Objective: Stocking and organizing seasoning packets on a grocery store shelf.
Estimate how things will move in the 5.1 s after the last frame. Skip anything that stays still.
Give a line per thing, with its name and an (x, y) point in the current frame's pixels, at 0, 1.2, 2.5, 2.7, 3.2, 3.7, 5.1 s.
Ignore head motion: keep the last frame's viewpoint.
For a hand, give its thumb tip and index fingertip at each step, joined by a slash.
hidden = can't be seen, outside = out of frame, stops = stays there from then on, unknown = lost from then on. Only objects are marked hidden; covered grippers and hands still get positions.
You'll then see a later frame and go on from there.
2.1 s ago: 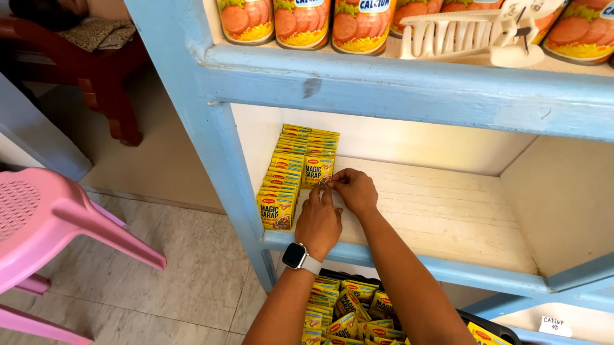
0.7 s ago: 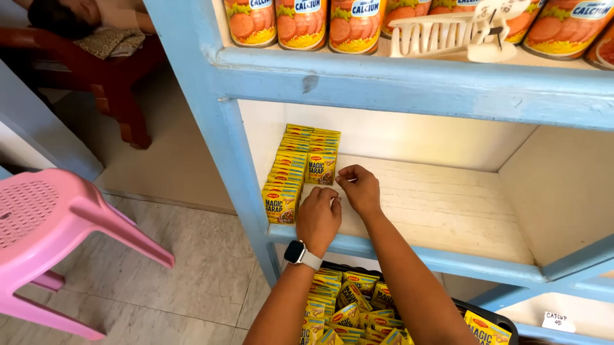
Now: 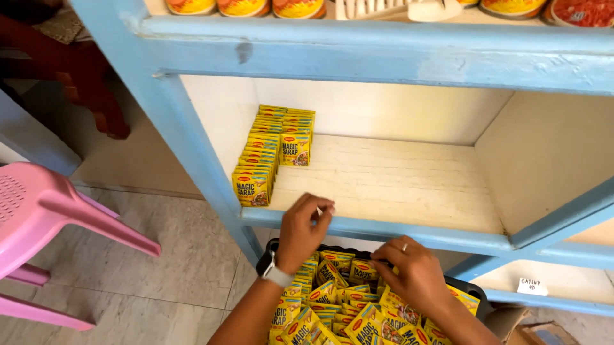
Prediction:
yellow Magic Sarap seasoning packet: hidden (361, 260) (295, 151) stops
left hand: (333, 210)/(331, 207) (350, 252)/(346, 249) (329, 191)/(303, 166) (329, 192)/(302, 164) (328, 191)/(304, 166) (325, 188)/(316, 178) (357, 280)/(358, 270)
right hand: (374, 262)/(376, 257) (375, 264)/(373, 239) (311, 158)/(313, 152) (311, 157)/(315, 152) (313, 158)/(317, 147) (320, 149)/(325, 139) (377, 272)/(374, 267)

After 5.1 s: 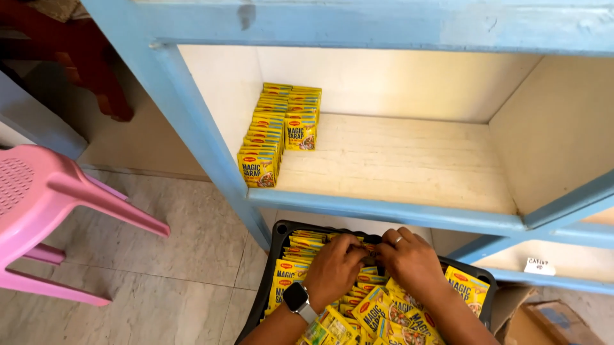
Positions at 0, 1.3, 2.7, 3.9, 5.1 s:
yellow Magic Sarap seasoning packet: (369, 253) (362, 231) (299, 136) stops
left hand: (362, 265)/(364, 255) (338, 228)/(333, 230) (329, 174)/(309, 158) (327, 172)/(319, 178) (373, 252)/(378, 242)
right hand: (382, 257)/(379, 252) (380, 249)/(377, 238) (313, 139)/(317, 124) (324, 145)/(328, 138) (388, 242)/(389, 234)

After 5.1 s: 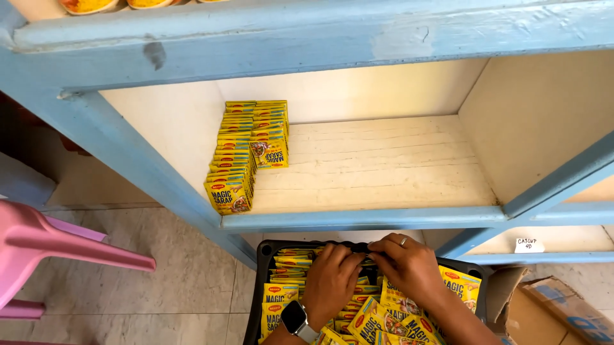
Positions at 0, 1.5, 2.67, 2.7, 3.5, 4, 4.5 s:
left hand: (359, 267)/(363, 256) (298, 195)/(286, 176) (301, 196)/(286, 174) (301, 196)/(286, 175) (300, 194)/(295, 183) (313, 231)/(299, 200) (327, 263)/(329, 256)
right hand: (374, 254)/(374, 246) (287, 163)/(294, 158) (286, 165)/(293, 159) (286, 165)/(293, 159) (297, 168)/(301, 164) (371, 234)/(372, 230) (350, 268)/(348, 258)

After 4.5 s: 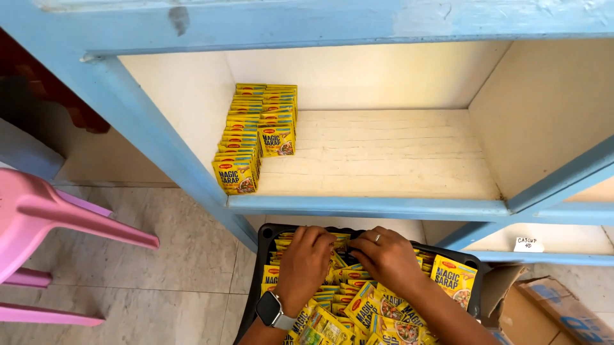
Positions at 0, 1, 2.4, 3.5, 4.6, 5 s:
yellow Magic Sarap seasoning packet: hidden (338, 241) (278, 145) (273, 141) stops
yellow Magic Sarap seasoning packet: hidden hidden hidden hidden (349, 251) (344, 204)
left hand: (331, 248)/(333, 241) (327, 237)/(323, 235) (305, 175)/(289, 161) (298, 181)/(290, 181) (342, 245)/(339, 243) (320, 211)/(317, 209)
right hand: (353, 254)/(351, 244) (355, 252)/(355, 233) (296, 146)/(298, 141) (337, 179)/(339, 172) (380, 226)/(378, 218) (368, 228)/(365, 215)

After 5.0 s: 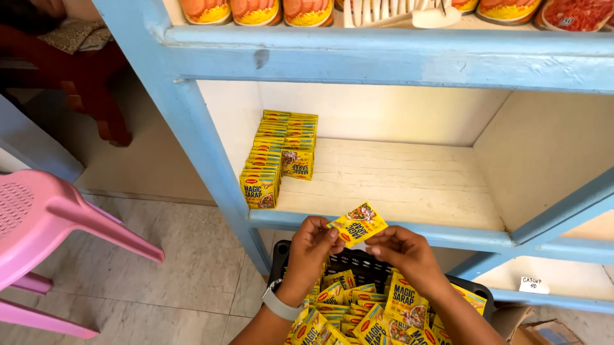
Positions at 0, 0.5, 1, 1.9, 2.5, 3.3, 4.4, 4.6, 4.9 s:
yellow Magic Sarap seasoning packet: (357, 224) (318, 164) (302, 164) (295, 162) stops
yellow Magic Sarap seasoning packet: hidden hidden hidden hidden hidden hidden (380, 274) (359, 251) (327, 195)
left hand: (334, 230)/(330, 228) (303, 179)/(290, 169) (311, 184)/(307, 177) (320, 189)/(310, 179) (318, 187)/(311, 181) (357, 237)/(351, 234) (375, 266)/(368, 259) (354, 258)/(348, 237) (315, 205)/(306, 194)
right hand: (377, 249)/(374, 238) (332, 168)/(332, 172) (318, 168)/(320, 168) (314, 172)/(315, 168) (316, 173)/(315, 168) (411, 257)/(412, 247) (388, 273)/(384, 264) (378, 251)/(376, 247) (344, 198)/(348, 193)

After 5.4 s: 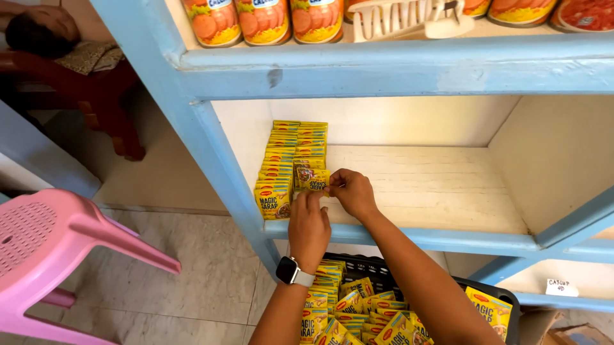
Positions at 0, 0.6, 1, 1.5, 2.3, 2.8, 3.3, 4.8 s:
yellow Magic Sarap seasoning packet: hidden hidden hidden hidden hidden (414, 286) (401, 266) (309, 183)
left hand: (325, 209)/(321, 191) (326, 209)/(318, 192) (327, 208)/(319, 193) (329, 209)/(320, 191) (361, 241)/(362, 234) (406, 292)/(399, 279) (385, 256)/(387, 248) (323, 204)/(319, 194)
right hand: (327, 189)/(331, 185) (322, 187)/(328, 182) (323, 187)/(329, 182) (324, 188)/(329, 183) (412, 270)/(415, 262) (426, 295)/(425, 286) (421, 277)/(424, 271) (325, 192)/(329, 189)

